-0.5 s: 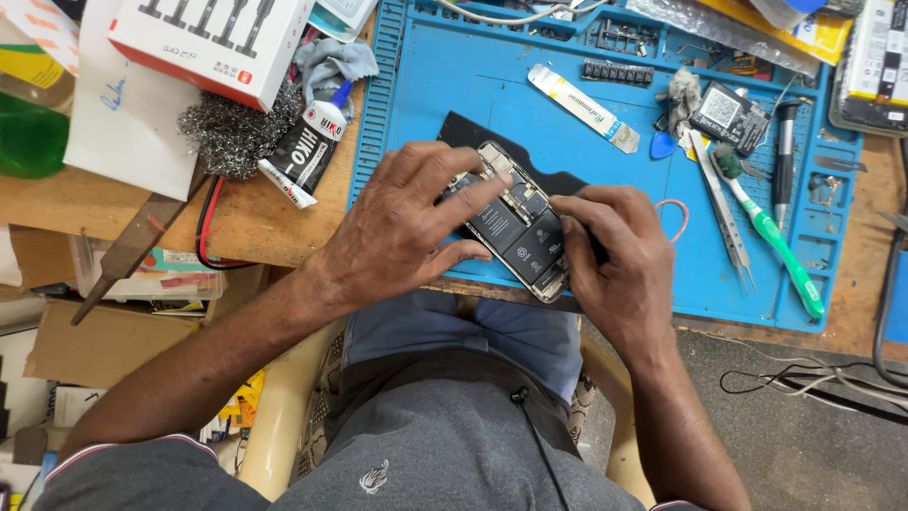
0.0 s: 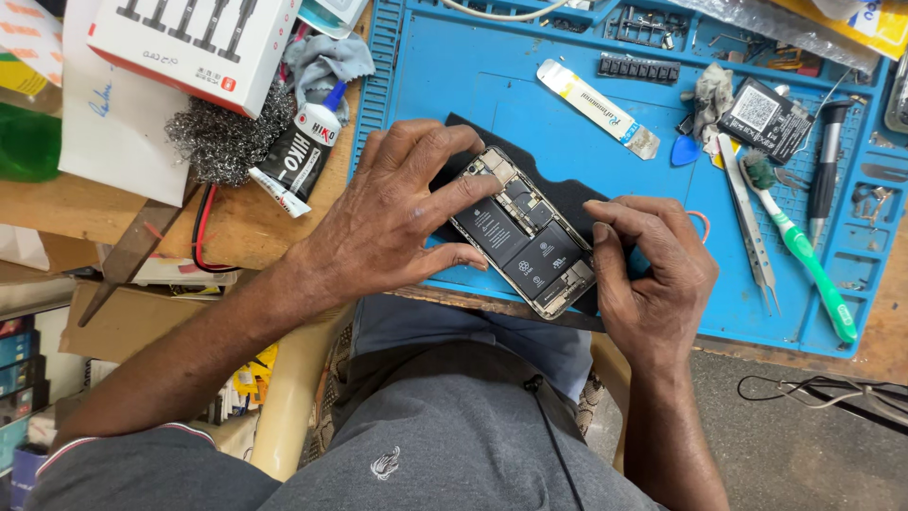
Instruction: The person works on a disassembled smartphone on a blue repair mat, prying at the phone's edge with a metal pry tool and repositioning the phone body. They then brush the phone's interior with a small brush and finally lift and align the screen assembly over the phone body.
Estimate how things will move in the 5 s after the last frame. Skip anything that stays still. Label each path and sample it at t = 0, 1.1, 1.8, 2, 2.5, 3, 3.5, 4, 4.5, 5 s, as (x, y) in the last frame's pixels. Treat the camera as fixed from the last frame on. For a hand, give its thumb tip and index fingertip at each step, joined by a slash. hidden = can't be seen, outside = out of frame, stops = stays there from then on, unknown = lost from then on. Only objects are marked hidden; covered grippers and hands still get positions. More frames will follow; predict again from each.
opened smartphone body: (519, 234) (522, 232) (538, 222) stops
replacement screen assembly: hidden hidden hidden hidden hidden outside outside outside outside (619, 59)
black foam pad: (528, 213) (541, 226) (526, 221) stops
teal-handled pry tool: (636, 260) hidden (802, 239) stops
left hand: (480, 272)/(495, 186) (475, 252)/(496, 141) (576, 104)/outside (587, 92)/outside outside outside (555, 24)/outside (601, 49)/outside outside (520, 29)/outside
right hand: (600, 223)/(597, 206) (527, 311)/(560, 226) outside (884, 3)/outside (601, 61)/outside (683, 18)/outside outside outside (758, 13)/outside (599, 121)/(579, 107)

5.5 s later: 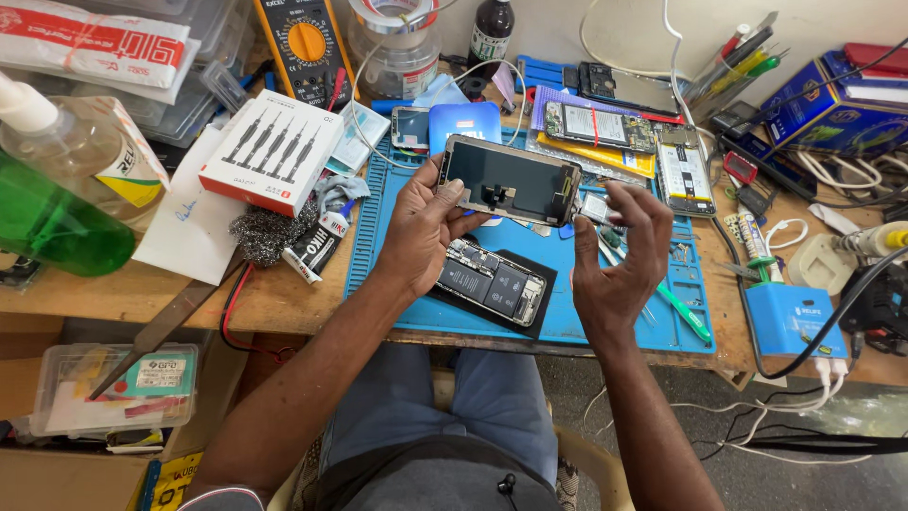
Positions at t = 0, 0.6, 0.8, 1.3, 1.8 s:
blue and white screen box: (464, 124) (468, 170) (522, 133) (644, 120) (619, 120)
replacement screen assembly: (511, 180) (382, 139) (374, 151) (454, 145) (461, 153)
left hand: (461, 183)/(468, 156) (345, 167)/(329, 126) (337, 176)/(324, 136) (415, 159)/(407, 130) (423, 166)/(415, 133)
right hand: (577, 216)/(612, 182) (484, 186)/(504, 146) (549, 167)/(564, 130) (669, 133)/(680, 125) (505, 337)/(522, 260)

